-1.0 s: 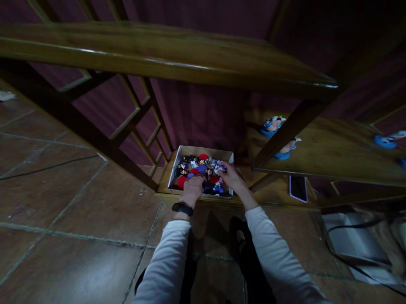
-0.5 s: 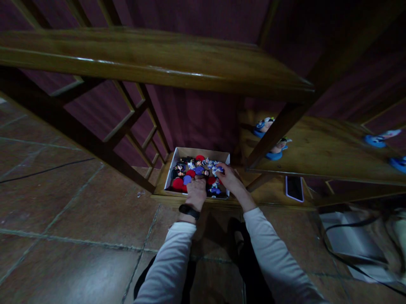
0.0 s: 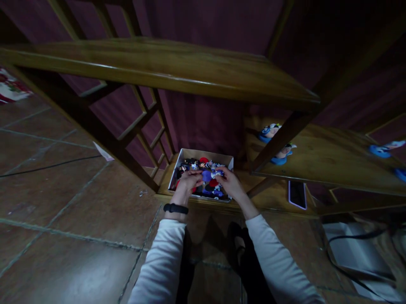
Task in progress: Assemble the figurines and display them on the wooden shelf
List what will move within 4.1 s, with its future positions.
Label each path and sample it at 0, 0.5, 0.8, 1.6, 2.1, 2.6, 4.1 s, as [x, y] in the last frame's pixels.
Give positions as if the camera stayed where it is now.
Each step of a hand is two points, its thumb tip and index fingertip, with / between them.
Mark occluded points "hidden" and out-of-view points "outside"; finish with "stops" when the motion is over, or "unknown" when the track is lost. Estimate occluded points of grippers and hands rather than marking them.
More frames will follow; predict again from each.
purple figurine base: [206, 176] [202, 172] [201, 172] [198, 172] [197, 173] [195, 176] [209, 167]
left hand: [204, 176]/[204, 172] [210, 174]/[208, 172] [210, 172]/[208, 171] [208, 174]/[206, 175] [208, 172]/[206, 173] [209, 174]/[208, 172] [209, 173]/[206, 163]

